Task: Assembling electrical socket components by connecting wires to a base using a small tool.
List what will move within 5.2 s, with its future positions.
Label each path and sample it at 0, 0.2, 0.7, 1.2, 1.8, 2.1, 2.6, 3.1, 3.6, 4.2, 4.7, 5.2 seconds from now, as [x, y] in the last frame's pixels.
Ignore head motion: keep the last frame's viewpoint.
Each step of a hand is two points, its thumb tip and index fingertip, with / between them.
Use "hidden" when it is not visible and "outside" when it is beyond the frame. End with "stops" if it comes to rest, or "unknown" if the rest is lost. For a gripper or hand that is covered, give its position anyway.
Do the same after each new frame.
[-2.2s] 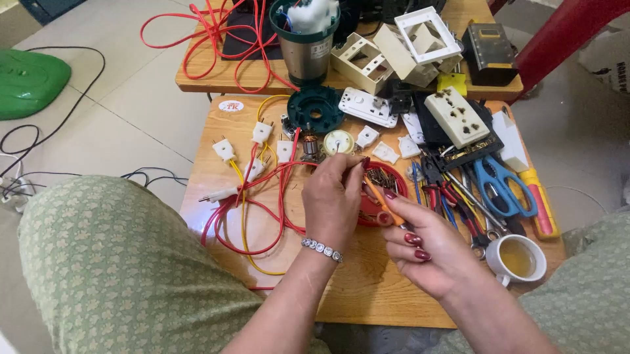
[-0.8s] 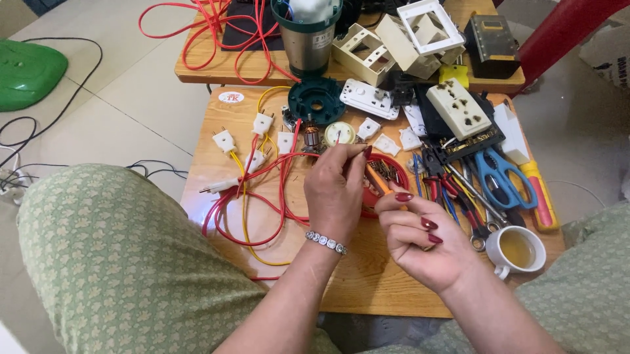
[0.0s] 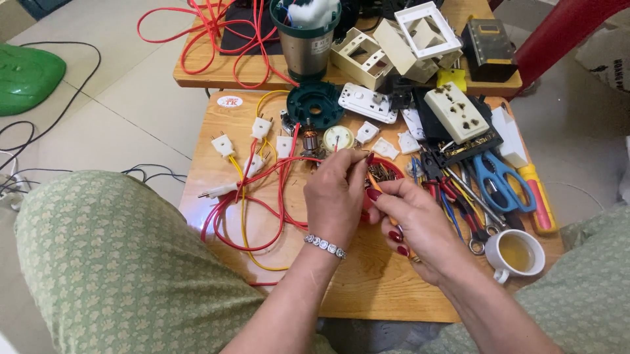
orange-handled screwdriver: [384, 200] [392, 211] [395, 207] [398, 183] [427, 182] [425, 184] [434, 182] [432, 184] [431, 185] [430, 180] [411, 200] [399, 206]
brass plug pin: [367, 153] [368, 154] [366, 153] [339, 129] [392, 169] [400, 171] [399, 172] [399, 169] [400, 167] [399, 167] [380, 147] [381, 148]
left hand: [363, 163]/[366, 160] [364, 163]/[367, 159] [361, 162]/[364, 157] [339, 140]/[342, 133] [388, 173]/[387, 152] [392, 179]/[388, 162] [380, 184]/[392, 172] [383, 183]/[393, 171] [380, 177]/[392, 166] [386, 182]/[392, 169] [367, 167]/[374, 154] [369, 164]/[373, 151]
right hand: [377, 196]/[373, 192] [380, 192]/[377, 188] [386, 187]/[382, 192] [382, 189]/[376, 180] [400, 165]/[401, 169] [405, 167]/[405, 174] [411, 161]/[409, 169] [412, 158]/[411, 167] [412, 160]/[412, 168] [408, 160]/[408, 167] [407, 167]/[398, 156] [391, 179]/[385, 156]

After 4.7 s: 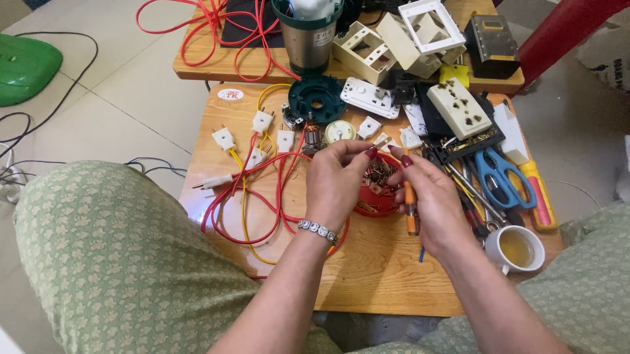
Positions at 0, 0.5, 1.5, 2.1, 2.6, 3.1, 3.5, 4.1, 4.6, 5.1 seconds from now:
orange-handled screwdriver: [409, 195] [398, 201] [402, 200] [405, 202] [392, 169] [388, 168] [432, 173] [444, 168] stops
brass plug pin: [380, 142] [380, 143] [379, 143] [383, 146] [383, 146] [381, 147] [380, 147] [395, 160] stops
left hand: [367, 161]/[374, 148] [369, 158]/[372, 146] [366, 157]/[372, 144] [363, 165]/[376, 145] [364, 165]/[377, 143] [361, 167]/[374, 145] [363, 166]/[378, 145] [399, 182]/[392, 161] [401, 179]/[392, 166] [398, 172]/[389, 161]
right hand: [406, 162]/[397, 151] [390, 174]/[384, 151] [394, 165]/[386, 150] [393, 168]/[386, 158] [393, 165]/[387, 157] [390, 169]/[384, 157] [410, 154]/[405, 160] [406, 154]/[410, 155] [408, 157]/[410, 159] [412, 162]/[412, 163]

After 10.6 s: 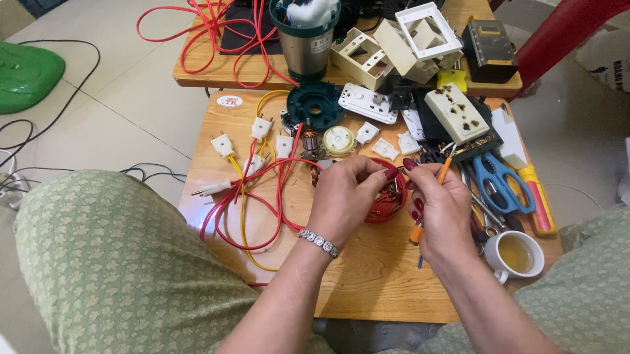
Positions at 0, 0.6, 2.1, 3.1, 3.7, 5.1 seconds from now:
orange-handled screwdriver: [439, 180] [434, 183] [427, 194] [385, 203] [379, 197] [413, 207]
brass plug pin: [402, 169] [401, 170] hidden [377, 157] [376, 157] hidden
brass plug pin: hidden hidden [346, 128] [352, 146] [353, 147] [389, 168]
left hand: [383, 179]/[387, 178] [383, 182]/[389, 176] [344, 143]/[346, 136] [348, 158]/[352, 142] [352, 160]/[359, 145] [383, 176]/[389, 168]
right hand: [410, 165]/[412, 173] [410, 166]/[408, 172] [404, 176]/[401, 176] [368, 214]/[369, 209] [365, 210]/[370, 212] [397, 165]/[385, 175]

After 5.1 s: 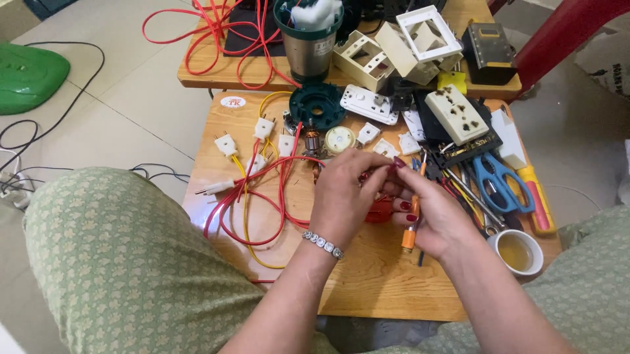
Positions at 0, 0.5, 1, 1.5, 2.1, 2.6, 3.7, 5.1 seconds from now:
orange-handled screwdriver: [414, 205] [414, 201] [391, 190] [370, 183] [369, 178] [372, 181] [377, 188] [368, 179]
brass plug pin: [391, 165] [385, 160] [350, 140] [346, 150] [352, 150] stops
left hand: [385, 173]/[391, 165] [385, 183]/[386, 163] [348, 154]/[349, 140] [336, 152]/[340, 147] [340, 155]/[348, 148] stops
right hand: [399, 163]/[387, 172] [396, 164]/[391, 179] [388, 205]/[380, 174] [377, 198]/[372, 177] [379, 192]/[375, 177] [383, 197]/[376, 180] [382, 199]/[373, 180] [386, 195]/[367, 182]

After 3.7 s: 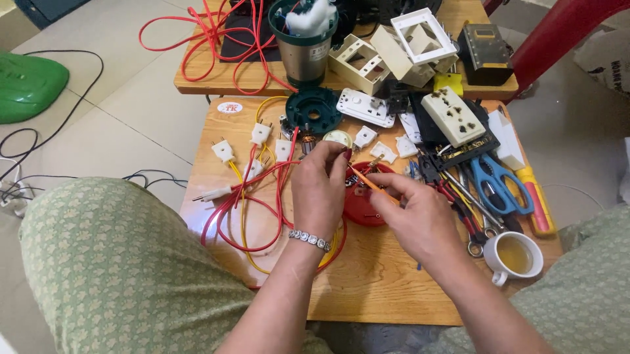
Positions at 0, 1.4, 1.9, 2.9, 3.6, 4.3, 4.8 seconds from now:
orange-handled screwdriver: [376, 189] [367, 180] [367, 181] [367, 185] [376, 189] [399, 183] [418, 174]
left hand: [343, 158]/[348, 150] [342, 158]/[348, 150] [345, 159]/[350, 150] [347, 160]/[349, 152] [345, 158]/[347, 148] [328, 164]/[331, 158] [360, 179]/[366, 172]
right hand: [380, 200]/[371, 180] [385, 196]/[366, 182] [383, 198]/[368, 179] [381, 197]/[365, 189] [385, 209]/[374, 181] [384, 195]/[375, 186] [391, 181]/[387, 176]

